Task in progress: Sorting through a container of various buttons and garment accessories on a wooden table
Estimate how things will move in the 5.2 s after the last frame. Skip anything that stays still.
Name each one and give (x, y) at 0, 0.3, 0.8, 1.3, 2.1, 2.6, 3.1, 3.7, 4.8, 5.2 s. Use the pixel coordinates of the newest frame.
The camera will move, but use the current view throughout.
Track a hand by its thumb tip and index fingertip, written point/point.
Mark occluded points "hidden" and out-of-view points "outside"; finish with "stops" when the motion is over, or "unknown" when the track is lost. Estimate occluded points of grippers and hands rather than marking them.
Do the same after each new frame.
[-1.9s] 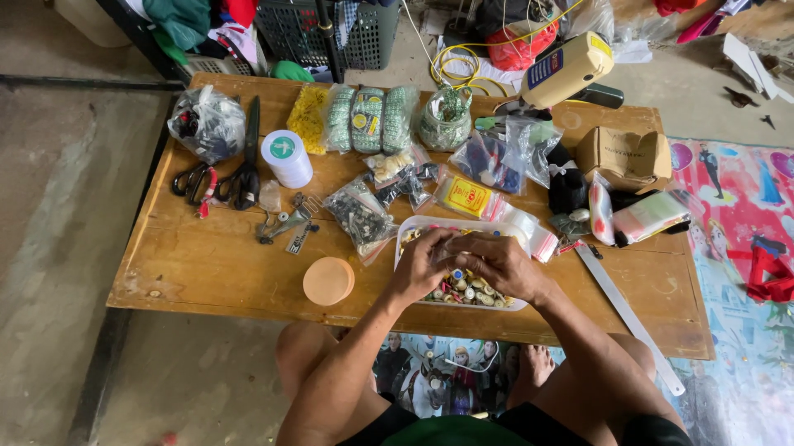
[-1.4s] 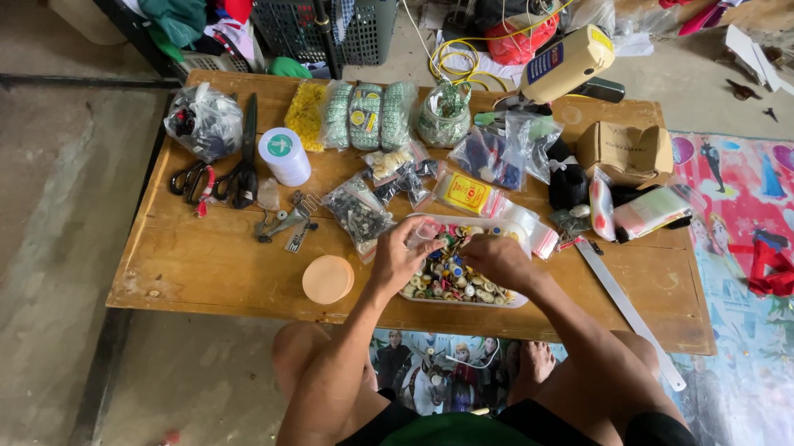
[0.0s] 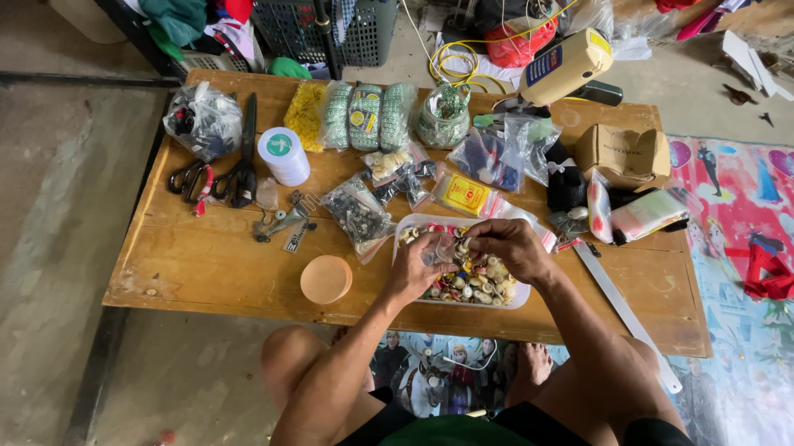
small clear zip bag of cream buttons: (438, 251) (442, 255) (445, 260) (450, 266) (450, 256) (434, 247) (418, 237) (406, 238) (388, 216) (402, 225)
left hand: (458, 264)/(448, 238) (464, 272)/(455, 242) (469, 277)/(463, 253) (464, 285)/(464, 258) (460, 270)/(458, 252) (426, 271)/(427, 256) (430, 254)/(421, 219) (427, 248)/(414, 220) (410, 219)/(393, 201) (426, 231)/(410, 210)
right hand: (471, 245)/(467, 237) (458, 255)/(454, 245) (456, 257)/(454, 248) (457, 272)/(463, 258) (470, 249)/(475, 241) (486, 263)/(489, 258) (443, 256)/(440, 259) (420, 270)/(431, 267) (445, 264)/(443, 260) (446, 264)/(446, 257)

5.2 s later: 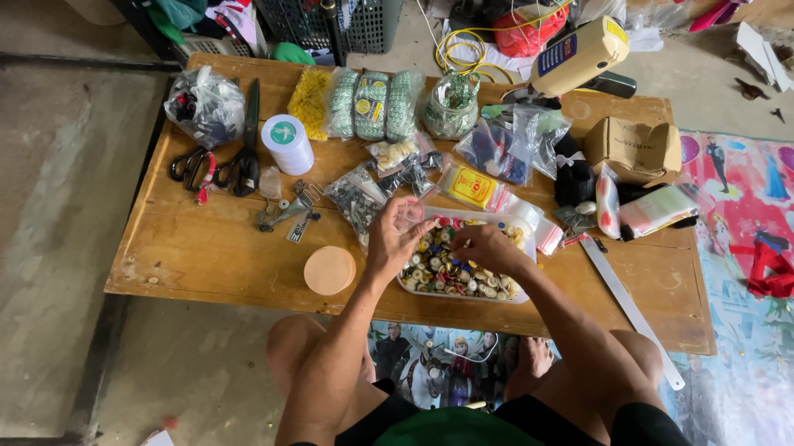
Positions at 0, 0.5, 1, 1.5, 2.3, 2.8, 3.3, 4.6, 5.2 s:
small clear zip bag of cream buttons: (409, 217) (445, 238) (449, 239) (453, 243) (434, 230) (425, 227) (439, 235) (465, 247) (433, 230)
left hand: (433, 224)/(417, 202) (465, 248)/(454, 224) (468, 251)/(458, 227) (473, 261)/(464, 236) (456, 237)/(445, 218) (449, 237)/(434, 215) (460, 247)/(449, 224) (480, 259)/(473, 234) (455, 239)/(439, 213)
right hand: (452, 257)/(452, 250) (479, 234)/(480, 229) (486, 245)/(480, 241) (468, 237)/(463, 226) (480, 223)/(477, 216) (471, 242)/(472, 239) (478, 240)/(481, 233) (484, 235)/(476, 228) (484, 237)/(481, 229)

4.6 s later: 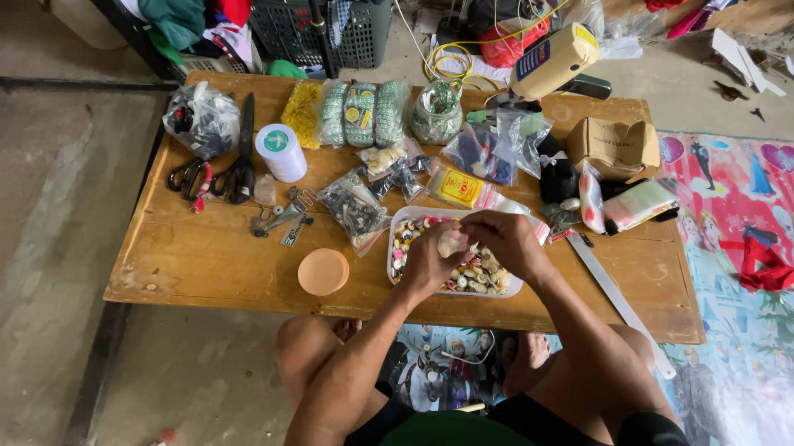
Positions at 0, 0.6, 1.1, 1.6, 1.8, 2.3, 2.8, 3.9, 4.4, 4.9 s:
small clear zip bag of cream buttons: (452, 243) (420, 227) (421, 232) (435, 237) (447, 237) (438, 232) (424, 228) (428, 232) (440, 237) (442, 239)
left hand: (466, 254)/(459, 230) (440, 235)/(425, 210) (442, 242)/(427, 218) (455, 249)/(445, 227) (470, 255)/(458, 231) (459, 243)/(452, 223) (447, 239)/(434, 215) (448, 244)/(438, 221) (459, 250)/(450, 227) (464, 250)/(455, 229)
right hand: (469, 230)/(460, 224) (473, 236)/(471, 229) (466, 233)/(465, 233) (464, 231)/(467, 221) (467, 231)/(465, 221) (476, 226)/(471, 218) (477, 238)/(476, 240) (468, 246)/(465, 242) (472, 234)/(468, 226) (465, 219)/(462, 215)

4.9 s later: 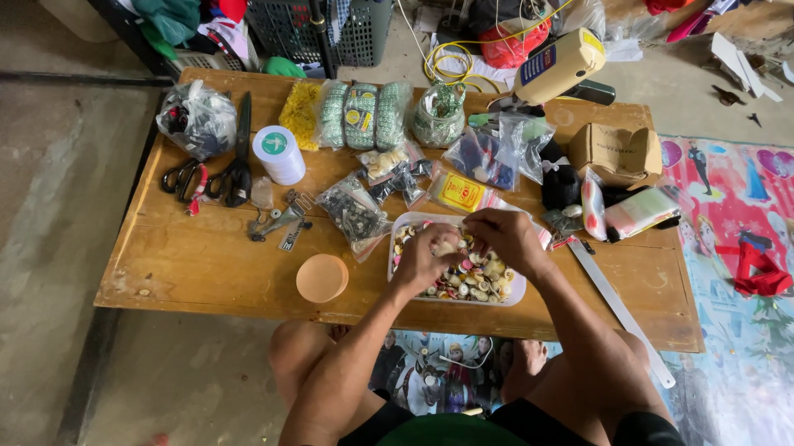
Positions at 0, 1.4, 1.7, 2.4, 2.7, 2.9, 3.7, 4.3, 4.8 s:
small clear zip bag of cream buttons: (444, 247) (428, 236) (427, 236) (431, 238) (449, 246) (449, 247) (439, 242) (442, 247) (451, 249)
left hand: (467, 258)/(458, 236) (450, 246)/(438, 223) (451, 245)/(439, 223) (455, 250)/(443, 226) (460, 260)/(451, 230) (462, 261)/(453, 230) (465, 253)/(451, 230) (466, 259)/(453, 232) (469, 263)/(458, 237)
right hand: (469, 227)/(465, 223) (481, 260)/(482, 257) (478, 260)/(477, 251) (472, 253)/(474, 246) (463, 243)/(462, 232) (455, 244)/(453, 234) (498, 244)/(498, 243) (487, 246)/(488, 243) (463, 244)/(458, 236)

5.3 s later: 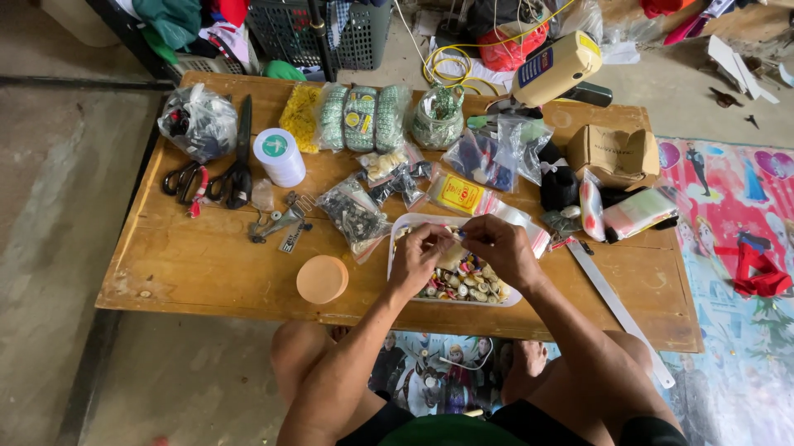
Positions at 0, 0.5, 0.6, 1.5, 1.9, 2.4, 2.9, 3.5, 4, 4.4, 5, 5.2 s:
small clear zip bag of cream buttons: (450, 251) (449, 250) (450, 249) (444, 255) (409, 202) (397, 203) stops
left hand: (454, 242)/(451, 238) (450, 235)/(449, 235) (452, 240)/(451, 242) (447, 243)/(448, 244) (377, 206)/(373, 198) (376, 211)/(376, 201) (393, 220)/(397, 212) (404, 220)/(410, 215) (411, 223)/(418, 218) (410, 225)/(416, 221) (470, 268)/(473, 274) (459, 257)/(458, 264)
right hand: (464, 248)/(464, 229) (457, 248)/(459, 227) (454, 250)/(456, 224) (452, 248)/(450, 247) (424, 184)/(424, 186) (446, 209)/(443, 206) (507, 236)/(509, 233) (533, 235)/(538, 224) (527, 231)/(533, 227) (531, 221)/(531, 217) (476, 274)/(474, 255) (477, 265)/(474, 261)

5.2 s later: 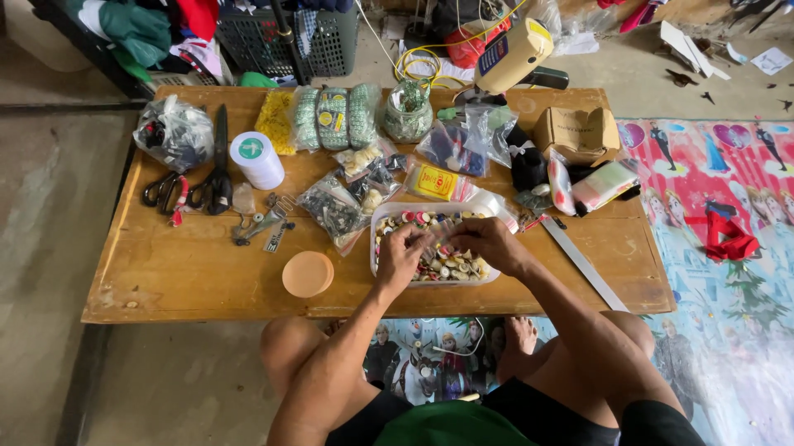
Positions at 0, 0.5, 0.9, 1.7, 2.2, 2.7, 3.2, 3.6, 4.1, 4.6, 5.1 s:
small clear zip bag: (434, 235) (441, 246) (431, 250) (431, 246) (428, 242) (426, 239) (436, 237) (423, 236) (398, 214) (397, 225) (417, 236)
left hand: (434, 236)/(434, 243) (440, 239)/(447, 241) (452, 251)/(439, 253) (442, 240)/(447, 251) (438, 247)/(441, 253) (431, 246)/(432, 249) (431, 256)/(438, 245) (440, 252)/(439, 228) (415, 221)/(402, 202) (415, 235)/(401, 212) (436, 250)/(425, 223)
right hand: (451, 242)/(448, 239) (445, 245)/(441, 238) (439, 245)/(436, 237) (438, 237)/(438, 233) (430, 245)/(430, 237) (427, 242)/(423, 235) (442, 243)/(439, 239) (429, 240)/(429, 245) (446, 234)/(443, 227) (434, 239)/(437, 237) (439, 229)/(437, 216)

